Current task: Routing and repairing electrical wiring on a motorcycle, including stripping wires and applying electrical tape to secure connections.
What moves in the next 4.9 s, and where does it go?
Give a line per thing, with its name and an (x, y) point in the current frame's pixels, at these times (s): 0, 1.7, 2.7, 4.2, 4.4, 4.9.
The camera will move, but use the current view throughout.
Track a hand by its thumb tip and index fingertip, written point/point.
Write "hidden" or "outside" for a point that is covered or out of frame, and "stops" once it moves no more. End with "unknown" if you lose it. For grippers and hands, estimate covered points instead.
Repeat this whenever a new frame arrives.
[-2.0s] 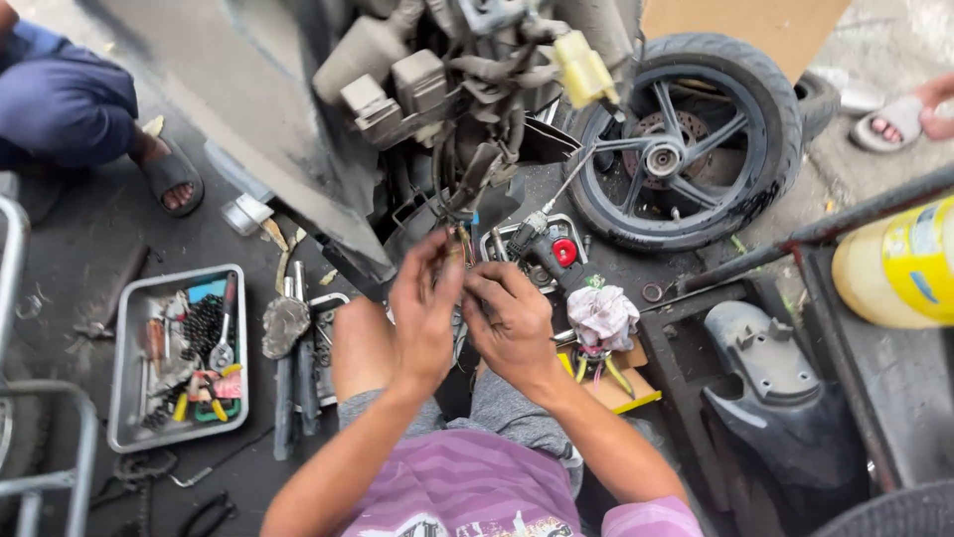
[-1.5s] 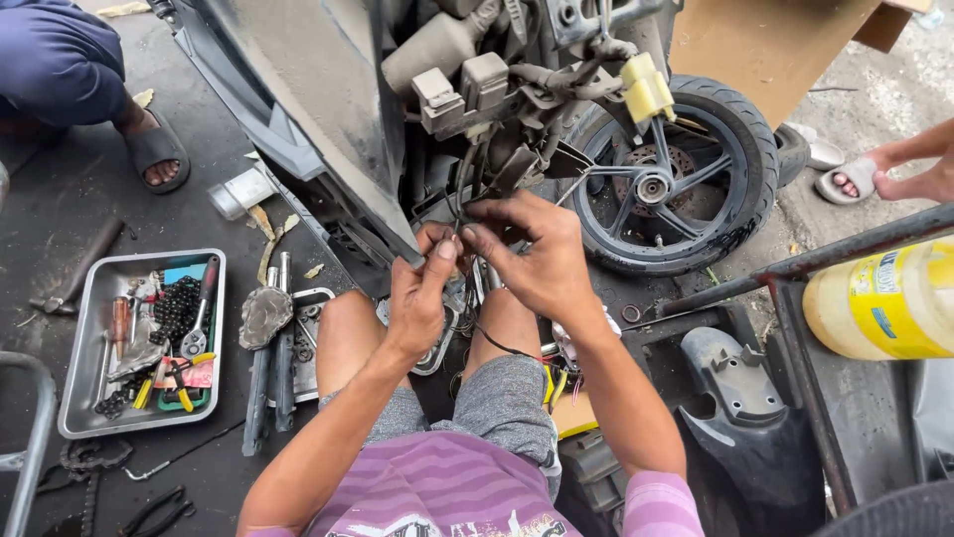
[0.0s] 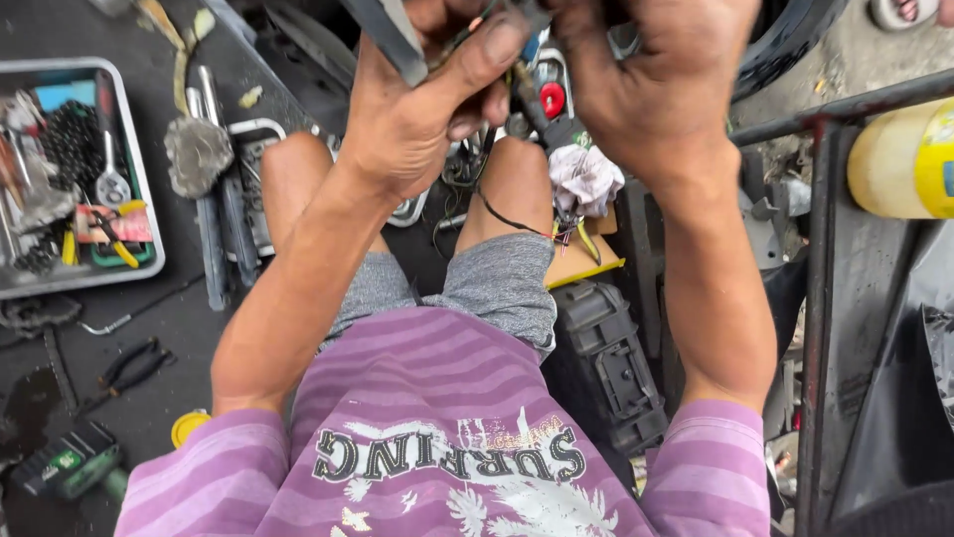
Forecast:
roll of black electrical tape: hidden hidden (605, 223) (530, 49) (522, 51) (570, 53)
black wire harness with connectors: (522, 22) (404, 100) (514, 91) (535, 34) (493, 18) (518, 30)
left hand: (515, 38)/(507, 34) (353, 92)/(354, 123) (488, 79)/(500, 54) (493, 51)/(521, 30) (465, 67)/(470, 12) (497, 43)/(507, 48)

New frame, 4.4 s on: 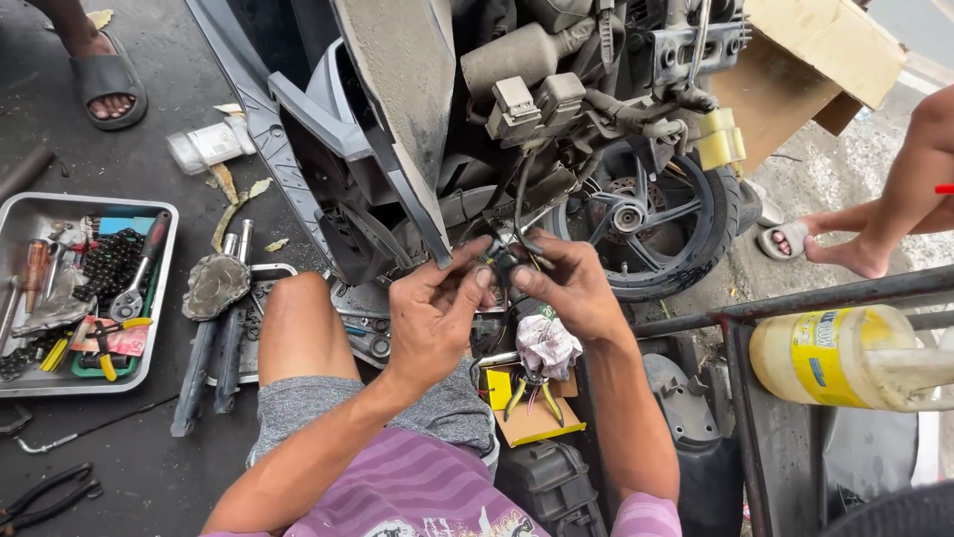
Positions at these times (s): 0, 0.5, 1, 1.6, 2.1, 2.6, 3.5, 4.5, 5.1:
roll of black electrical tape: (514, 268) (543, 274) (477, 241) (531, 289) (495, 252) (556, 296) (546, 285) (546, 286) (554, 290)
black wire harness with connectors: (499, 251) (514, 259) (519, 259) (522, 266) (532, 266) (527, 263) (523, 262) (521, 262) (530, 263)
left hand: (480, 274)/(486, 246) (501, 265)/(507, 268) (516, 271)/(515, 279) (508, 265)/(506, 264) (530, 278)/(533, 281) (515, 270)/(514, 273) (510, 272)/(510, 276) (509, 274)/(513, 280) (522, 274)/(520, 277)
right hand: (509, 278)/(513, 281) (516, 267)/(522, 262) (512, 253)/(498, 228) (546, 291)/(535, 212) (523, 276)/(514, 246) (544, 282)/(516, 208) (546, 289)/(522, 229) (556, 291)/(513, 243) (551, 297)/(527, 243)

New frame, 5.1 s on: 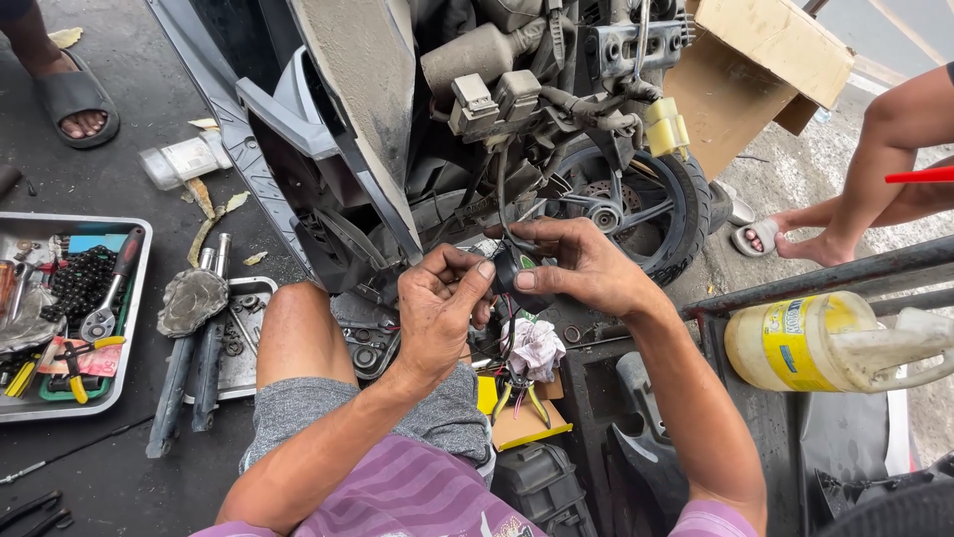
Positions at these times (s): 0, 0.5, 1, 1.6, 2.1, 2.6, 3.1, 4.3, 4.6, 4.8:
roll of black electrical tape: (522, 279) (524, 232) (501, 238) (463, 248) (462, 262) (527, 252) (490, 258) (525, 263) (522, 275) (510, 259)
black wire harness with connectors: (498, 254) (505, 228) (498, 228) (495, 243) (503, 233) (504, 245) (502, 248) (499, 252) (497, 249) (490, 248)
right hand: (518, 285)/(495, 235) (561, 242)/(547, 194) unknown

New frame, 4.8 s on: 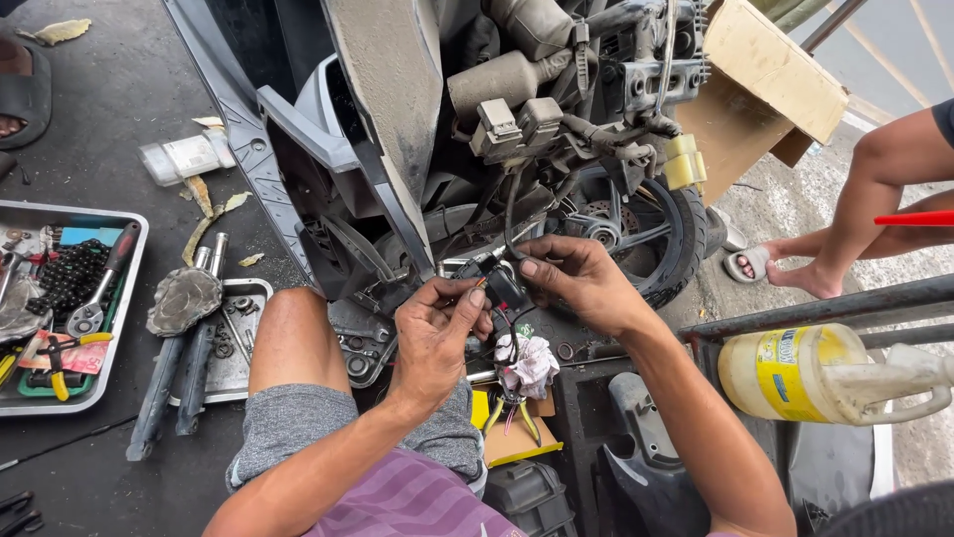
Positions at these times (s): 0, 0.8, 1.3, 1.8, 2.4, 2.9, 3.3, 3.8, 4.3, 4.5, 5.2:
roll of black electrical tape: (510, 286) (468, 275) (463, 241) (525, 297) (481, 258) (473, 245) (528, 285) (482, 262) (468, 243) (454, 250) (524, 296)
right hand: (522, 267)/(513, 259) (488, 282)/(483, 279) (490, 275)/(484, 251) (552, 264)/(495, 231) (496, 285)/(506, 285) (503, 262)/(484, 242) (549, 264)/(493, 223) (507, 272)/(501, 277) (499, 256)/(487, 249) (500, 256)/(487, 235) (528, 277)/(495, 252)

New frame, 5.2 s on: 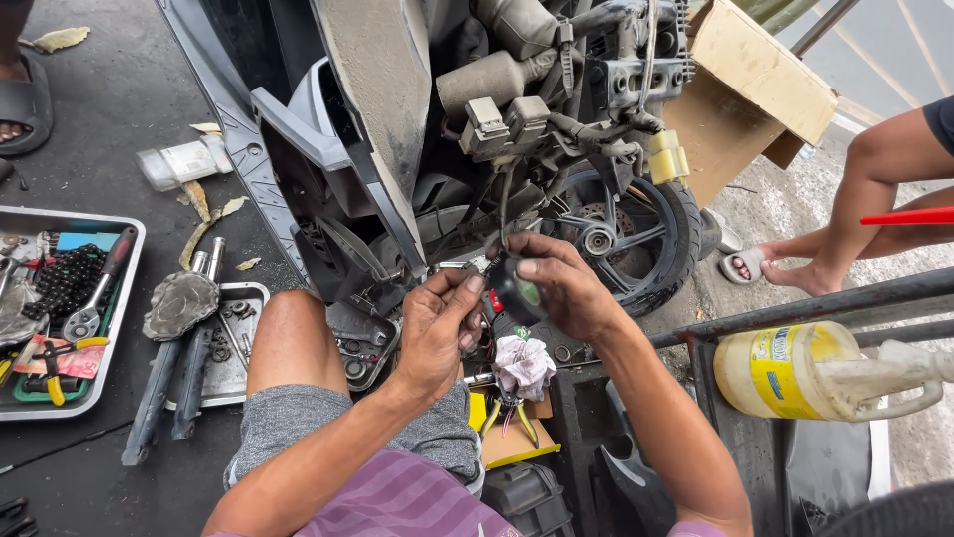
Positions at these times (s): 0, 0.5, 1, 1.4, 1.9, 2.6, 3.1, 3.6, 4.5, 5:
roll of black electrical tape: (517, 291) (484, 270) (458, 269) (456, 274) (456, 296) (515, 286) (455, 288) (521, 294) (442, 292) (492, 317)
black wire harness with connectors: (490, 265) (489, 262) (477, 272) (477, 277) (497, 271) (484, 283) (475, 285) (484, 289) (472, 286) (471, 286)
left hand: (476, 278)/(484, 285) (480, 278)/(489, 284) (466, 284)/(483, 282) (467, 289)/(484, 284) (486, 298)/(499, 299) (475, 300)/(489, 317) (468, 301)/(491, 318) (478, 304)/(495, 329) (469, 309)/(489, 322) (461, 301)/(476, 317)
right hand: (521, 272)/(489, 248) (496, 264)/(493, 252) (479, 263)/(499, 270) (473, 262)/(493, 264) (506, 268)/(486, 249) (491, 268)/(500, 270) (483, 276)/(474, 276) (573, 270)/(485, 257) (479, 300)/(454, 266) (493, 321)/(473, 265)

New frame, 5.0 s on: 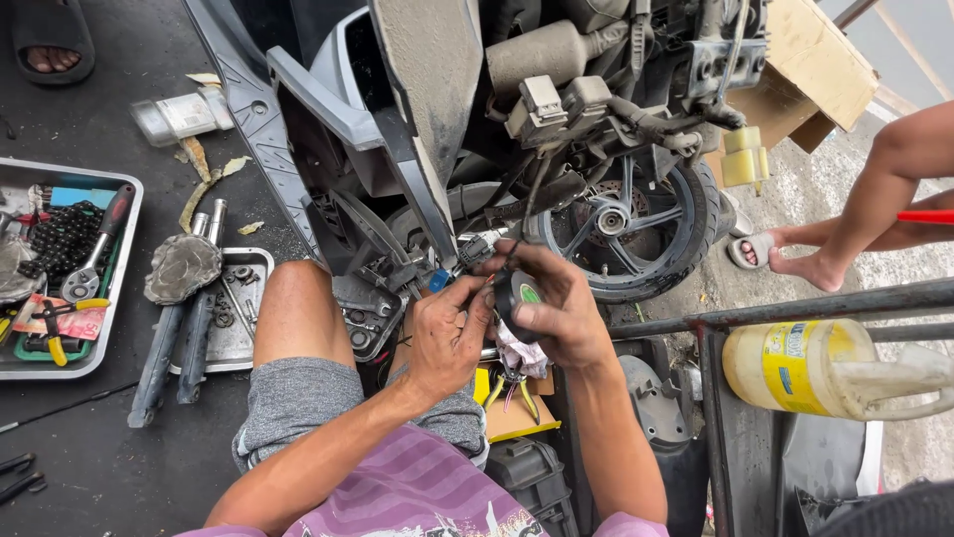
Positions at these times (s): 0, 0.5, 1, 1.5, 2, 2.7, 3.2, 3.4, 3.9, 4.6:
roll of black electrical tape: (519, 304) (475, 265) (464, 268) (529, 303) (532, 284) (519, 283) (543, 288) (537, 281) (561, 288) (597, 272)
black wire harness with connectors: (499, 272) (497, 277) (491, 270) (509, 266) (506, 256) (501, 252) (502, 251) (499, 254) (529, 262) (508, 248)
left hand: (489, 288)/(503, 304) (492, 296)/(503, 316) (489, 289)/(503, 311) (502, 285)/(509, 290) (504, 274)/(499, 271) (489, 255)/(490, 259) (491, 262)/(497, 256) (490, 266)/(502, 268) (554, 374)/(556, 361) (508, 263)/(500, 227)
right hand: (522, 311)/(499, 247) (508, 278)/(502, 262) (490, 261)/(491, 250) (563, 274)/(513, 240) (531, 292)/(509, 258) (493, 295)/(491, 289) (565, 275)/(562, 238) (519, 259)/(507, 237) (537, 275)/(539, 281) (551, 271)/(557, 249)

